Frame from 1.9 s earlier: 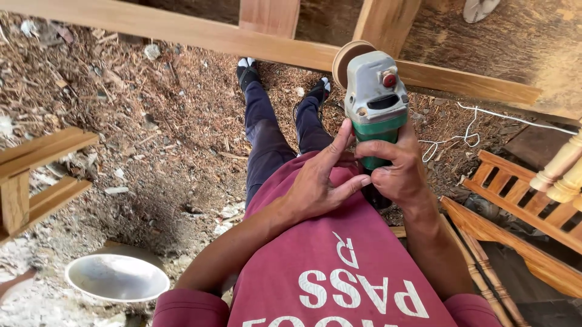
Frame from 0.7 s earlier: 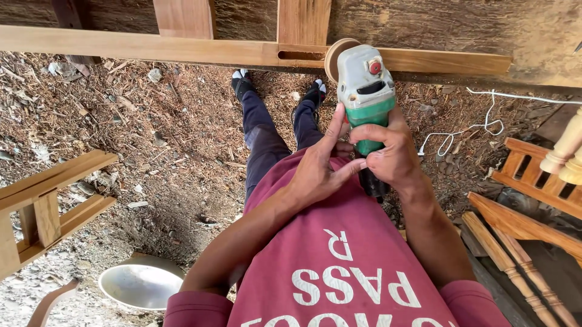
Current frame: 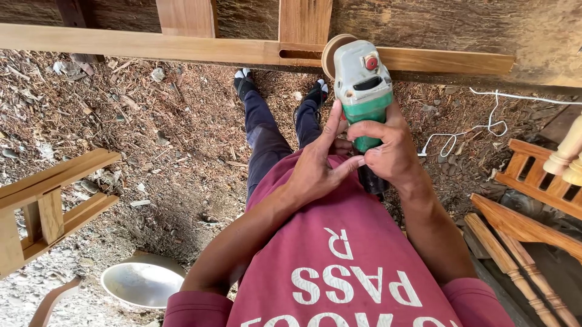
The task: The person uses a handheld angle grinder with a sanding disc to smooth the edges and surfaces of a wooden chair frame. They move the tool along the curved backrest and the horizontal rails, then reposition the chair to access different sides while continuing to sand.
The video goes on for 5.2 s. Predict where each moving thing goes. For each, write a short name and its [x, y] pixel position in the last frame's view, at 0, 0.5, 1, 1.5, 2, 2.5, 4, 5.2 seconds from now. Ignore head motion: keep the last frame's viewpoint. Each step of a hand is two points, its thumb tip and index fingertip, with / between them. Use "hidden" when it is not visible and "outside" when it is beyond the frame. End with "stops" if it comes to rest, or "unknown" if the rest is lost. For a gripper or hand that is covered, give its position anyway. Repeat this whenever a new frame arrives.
green and grey corded angle grinder: [366, 113] [379, 112] [397, 114] [412, 116] [428, 118] [447, 120] [490, 111] [487, 109]
left hand: [364, 159]/[336, 102] [377, 160]/[354, 100] [392, 160]/[373, 101] [408, 161]/[393, 100] [423, 162]/[414, 101] [440, 162]/[436, 100] [464, 156]/[488, 90] [463, 157]/[481, 90]
right hand: [341, 161]/[352, 138] [352, 163]/[364, 137] [366, 161]/[379, 139] [378, 156]/[391, 138] [389, 161]/[405, 139] [405, 156]/[421, 138] [458, 145]/[466, 127] [456, 146]/[465, 128]

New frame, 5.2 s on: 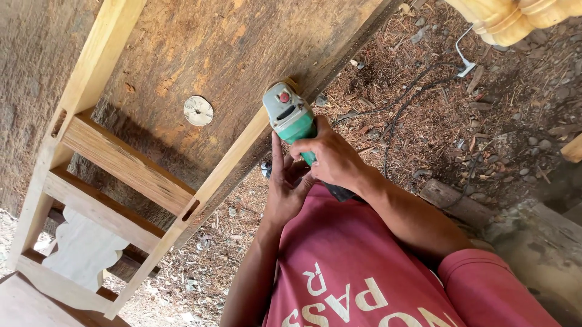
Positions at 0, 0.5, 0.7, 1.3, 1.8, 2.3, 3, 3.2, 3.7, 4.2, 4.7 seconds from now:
green and grey corded angle grinder: [298, 131] [301, 128] [296, 133] [286, 147] [277, 159] [268, 169] [261, 190] [258, 192] [260, 190] [275, 172] [286, 160]
left hand: [317, 175]/[272, 136] [318, 173]/[275, 133] [315, 177]/[271, 140] [307, 189]/[261, 156] [298, 199]/[252, 168] [292, 208]/[245, 179] [283, 227]/[234, 201] [284, 229]/[235, 207] [288, 225]/[242, 200] [303, 213]/[253, 183] [311, 203]/[263, 167]
right hand: [319, 163]/[295, 159] [322, 160]/[297, 156] [319, 164]/[295, 162] [311, 176]/[287, 175] [302, 184]/[277, 187] [289, 193]/[269, 197] [292, 200]/[266, 212] [293, 199]/[266, 211] [292, 197]/[268, 212] [307, 182]/[281, 194] [316, 172]/[293, 181]

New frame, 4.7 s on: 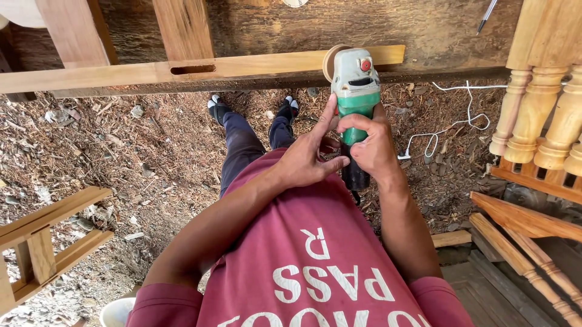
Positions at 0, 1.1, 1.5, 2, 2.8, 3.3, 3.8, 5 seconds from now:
green and grey corded angle grinder: [356, 108] [406, 105] [428, 104] outside outside outside outside outside
left hand: [346, 162]/[332, 96] [382, 152]/[387, 85] [351, 111]/[349, 58] [224, 52]/outside outside outside outside outside
right hand: [358, 139]/[343, 131] [399, 139]/[384, 122] [416, 127]/[409, 114] [559, 62]/[528, 21] outside outside outside outside

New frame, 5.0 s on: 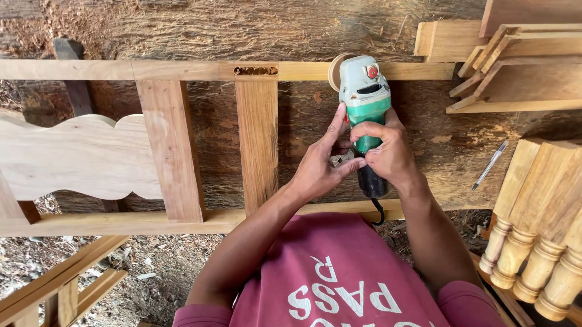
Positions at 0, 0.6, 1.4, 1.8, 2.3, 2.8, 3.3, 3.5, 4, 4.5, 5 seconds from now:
green and grey corded angle grinder: [367, 116] [385, 117] [408, 118] [424, 119] [441, 119] [442, 115] [431, 109] [434, 108] [430, 110] [434, 114] [421, 113]
left hand: [366, 161]/[343, 104] [380, 161]/[362, 102] [402, 161]/[390, 101] [417, 161]/[406, 103] [433, 161]/[426, 101] [426, 160]/[433, 96] [419, 159]/[422, 95] [422, 159]/[426, 95] [421, 160]/[421, 99] [426, 161]/[430, 98] [413, 161]/[413, 99]
right hand: [370, 150]/[350, 139] [381, 151]/[365, 139] [396, 150]/[387, 138] [405, 150]/[402, 138] [420, 149]/[417, 136] [421, 148]/[423, 129] [415, 146]/[418, 132] [415, 145]/[420, 134] [411, 148]/[418, 135] [409, 150]/[416, 134] [400, 150]/[403, 133]

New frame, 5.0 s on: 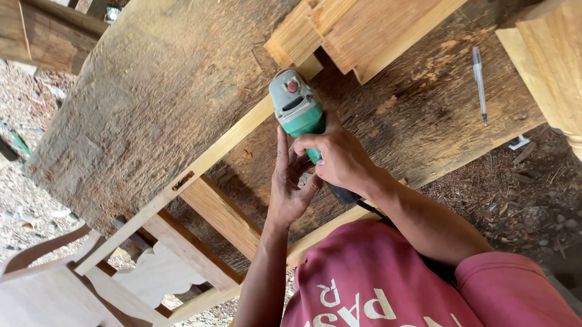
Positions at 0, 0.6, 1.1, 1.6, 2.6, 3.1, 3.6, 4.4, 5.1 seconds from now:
green and grey corded angle grinder: [306, 126] [286, 140] [277, 149] [266, 160] [241, 183] [227, 192] [233, 188] [263, 168] [287, 151]
left hand: [324, 175]/[279, 128] [308, 186]/[261, 144] [297, 194]/[251, 156] [288, 203]/[241, 166] [257, 222]/[213, 190] [246, 230]/[203, 200] [252, 227]/[210, 197] [280, 212]/[238, 175] [302, 197]/[260, 155]
right hand: [322, 161]/[302, 153] [303, 170]/[280, 167] [299, 179]/[276, 176] [290, 186]/[266, 185] [273, 198]/[244, 202] [259, 207]/[231, 211] [263, 204]/[238, 210] [291, 188]/[264, 189] [313, 173]/[283, 174]

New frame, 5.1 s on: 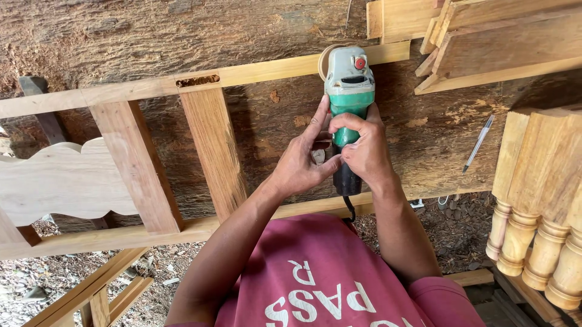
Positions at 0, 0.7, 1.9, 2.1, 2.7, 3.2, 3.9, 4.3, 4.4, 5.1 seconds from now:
green and grey corded angle grinder: [350, 109] [379, 106] [401, 157] [400, 157] [335, 202] [295, 258] outside hidden hidden hidden
left hand: [342, 159]/[326, 97] [367, 154]/[357, 91] [293, 155]/[265, 123] [301, 172]/[276, 150] [321, 202]/[343, 186] [217, 246]/[191, 222] [212, 248]/[218, 229] [225, 259]/[222, 226] [223, 263]/[218, 231] [172, 268]/[175, 273]
right hand: [351, 143]/[330, 129] [369, 141]/[357, 124] [402, 183]/[387, 168] [406, 189]/[388, 171] [339, 234]/[336, 210] [289, 304]/[311, 255] outside unknown

